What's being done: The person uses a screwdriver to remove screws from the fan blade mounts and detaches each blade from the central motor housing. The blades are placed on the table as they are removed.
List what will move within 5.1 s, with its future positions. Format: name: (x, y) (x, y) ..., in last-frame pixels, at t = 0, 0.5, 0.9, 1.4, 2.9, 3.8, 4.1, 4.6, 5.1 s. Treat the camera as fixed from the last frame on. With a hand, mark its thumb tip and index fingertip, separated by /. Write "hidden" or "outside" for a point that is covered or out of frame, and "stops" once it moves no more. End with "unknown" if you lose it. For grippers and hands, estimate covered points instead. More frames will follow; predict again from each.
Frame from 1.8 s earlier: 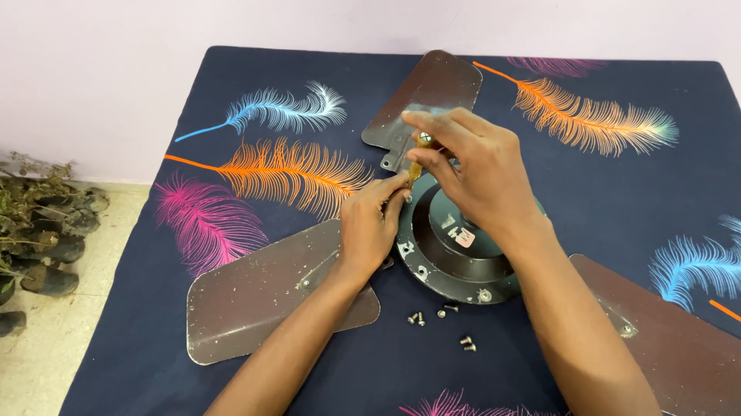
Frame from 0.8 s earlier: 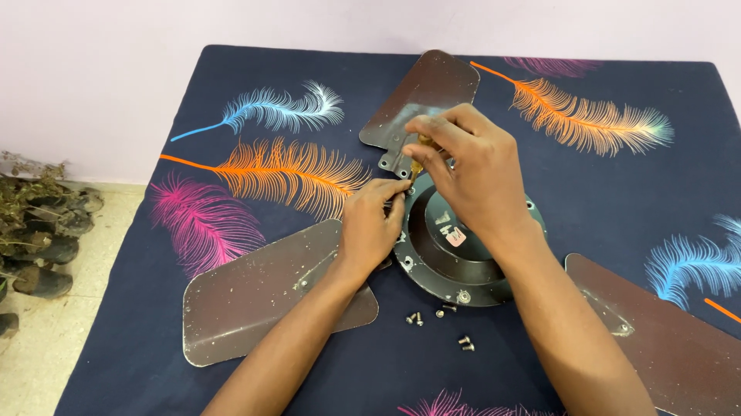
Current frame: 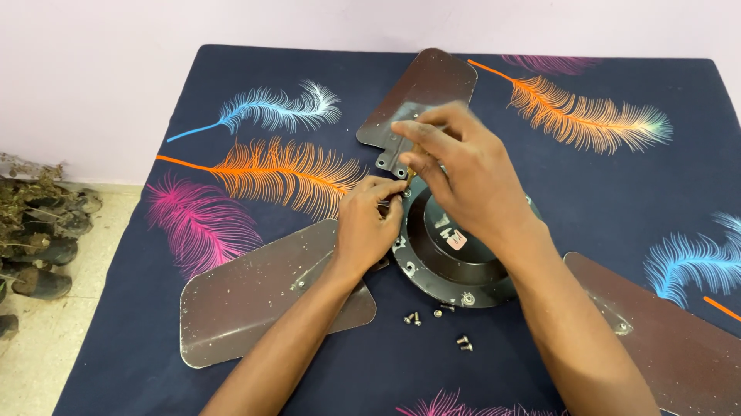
right hand: (410, 154)/(400, 124) (414, 151)/(399, 126) (411, 150)/(399, 125) (403, 153)/(402, 134) (400, 168)/(401, 131) (403, 163)/(391, 133) (402, 168)/(392, 142) (401, 161)/(393, 133) (404, 152)/(398, 125)

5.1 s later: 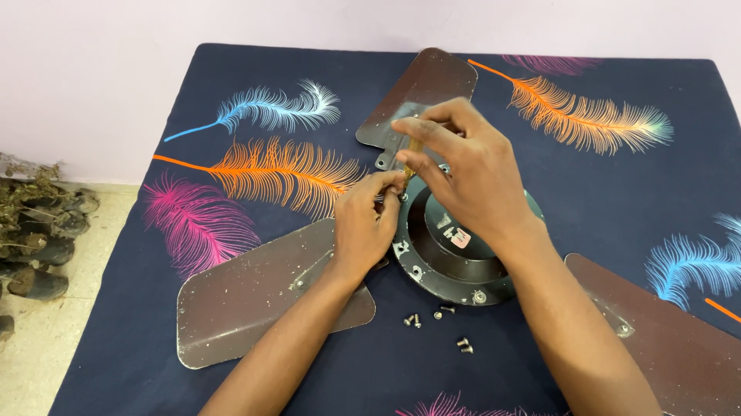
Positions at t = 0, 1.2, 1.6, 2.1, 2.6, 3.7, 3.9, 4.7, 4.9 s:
yellow-handled screwdriver: (412, 158) (414, 158) (408, 163) (425, 147) (432, 141) (419, 158) (422, 155) (430, 134) (426, 135)
small silver screw: hidden (401, 195) (401, 196) (400, 199) (401, 198) (401, 196) (402, 201) (390, 176) (368, 169)
left hand: (394, 187)/(400, 174) (394, 196)/(396, 184) (397, 188)/(398, 159) (387, 195)/(391, 185) (400, 199)/(397, 191) (393, 196)/(400, 183) (398, 204)/(402, 191) (400, 180)/(389, 180) (373, 165)/(362, 160)
right hand: (404, 151)/(398, 123) (412, 138)/(406, 114) (409, 145)/(396, 122) (435, 128)/(421, 105) (429, 137)/(417, 116) (419, 145)/(410, 126) (420, 141)/(414, 118) (438, 116)/(435, 96) (437, 118)/(437, 99)

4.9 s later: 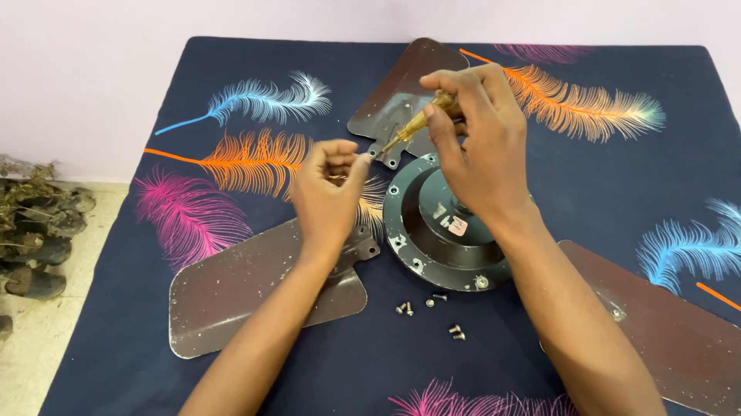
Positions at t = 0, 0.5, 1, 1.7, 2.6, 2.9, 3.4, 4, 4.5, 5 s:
yellow-handled screwdriver: (419, 121) (417, 125) (449, 104) (545, 253) (544, 270) (544, 277) (534, 280) (532, 272) (539, 279) (538, 278)
small silver screw: (361, 158) (393, 245) (429, 341) (428, 334) stops
left hand: (366, 154)/(355, 149) (421, 351)/(430, 342) (432, 371)/(434, 333) (475, 293)/(475, 268) (477, 293)/(483, 268) stops
right hand: (429, 104)/(430, 85) (423, 109)/(424, 88) (471, 87)/(474, 66) (559, 242)/(581, 217) (546, 272)/(584, 249) (532, 290)/(578, 259) (508, 282)/(557, 261) (496, 277)/(565, 246) (496, 284)/(573, 248) (507, 280)/(581, 234)

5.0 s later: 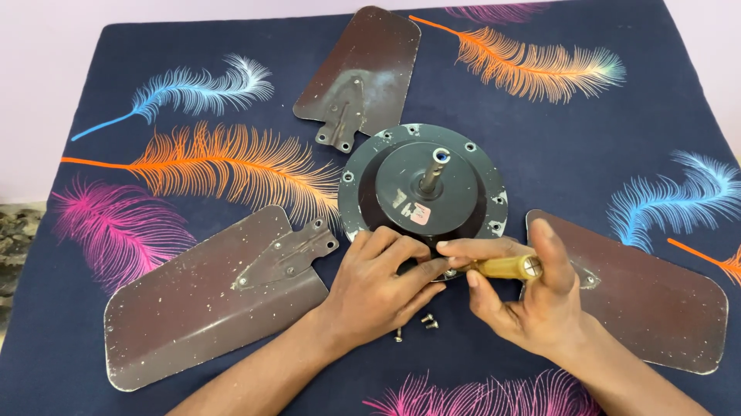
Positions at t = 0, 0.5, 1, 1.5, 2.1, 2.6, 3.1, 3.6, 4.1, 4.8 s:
yellow-handled screwdriver: (501, 268) (500, 266) (505, 265) (501, 267) (495, 264) (488, 266) (493, 267) (483, 271) (466, 271) (473, 262)
right hand: (473, 272)/(539, 218) (462, 274)/(528, 223) (474, 268)/(525, 224) (461, 282)/(524, 238) (470, 267)/(517, 232) (457, 267)/(512, 239) (462, 273)/(509, 241) (457, 272)/(494, 249) (462, 277)/(482, 258) (462, 268)/(487, 236)

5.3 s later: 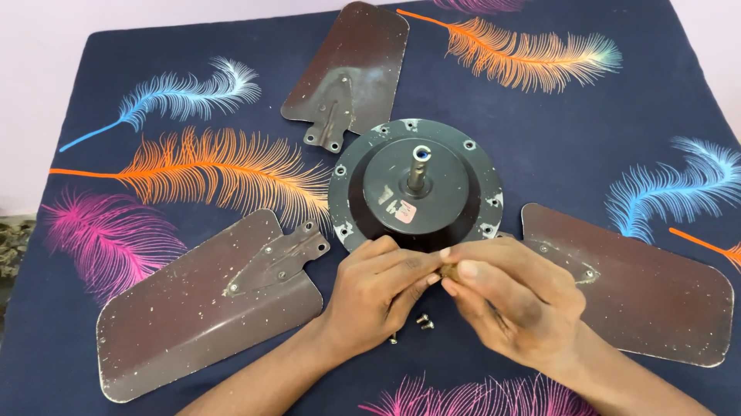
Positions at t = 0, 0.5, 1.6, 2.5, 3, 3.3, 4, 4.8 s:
yellow-handled screwdriver: (452, 272) hidden (525, 267) (481, 246) stops
left hand: (435, 279)/(441, 259) (436, 276)/(434, 257) (425, 271)/(439, 245) (420, 281)/(425, 263) (421, 284)/(428, 266) (421, 279)/(426, 264) (423, 285)/(430, 272) (424, 284)/(430, 271)
right hand: (444, 276)/(468, 262) (433, 273)/(447, 261) (502, 269)/(491, 256) (472, 285)/(444, 258) (468, 280)/(445, 256) (467, 276)/(449, 256) (459, 282)/(445, 257) (462, 280)/(449, 262)

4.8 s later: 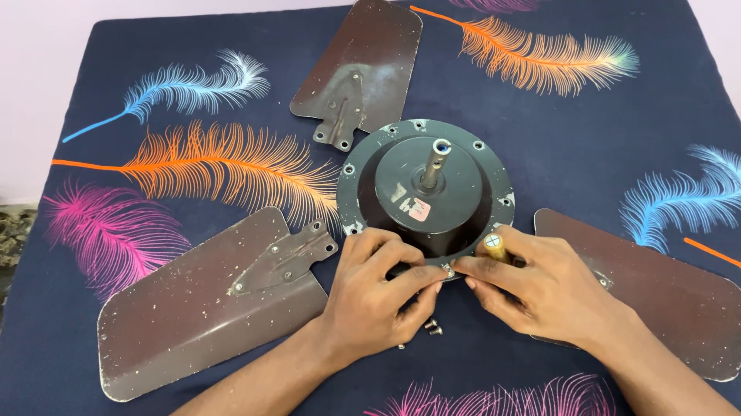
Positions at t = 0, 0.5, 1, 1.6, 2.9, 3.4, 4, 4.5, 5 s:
left hand: (434, 287)/(441, 273) (423, 280)/(434, 264) (422, 279)/(436, 262) (423, 282)/(435, 268) (438, 280)/(433, 266) (437, 283)/(440, 261) (442, 282)/(434, 269) (438, 283)/(431, 271) (432, 280)/(427, 268)

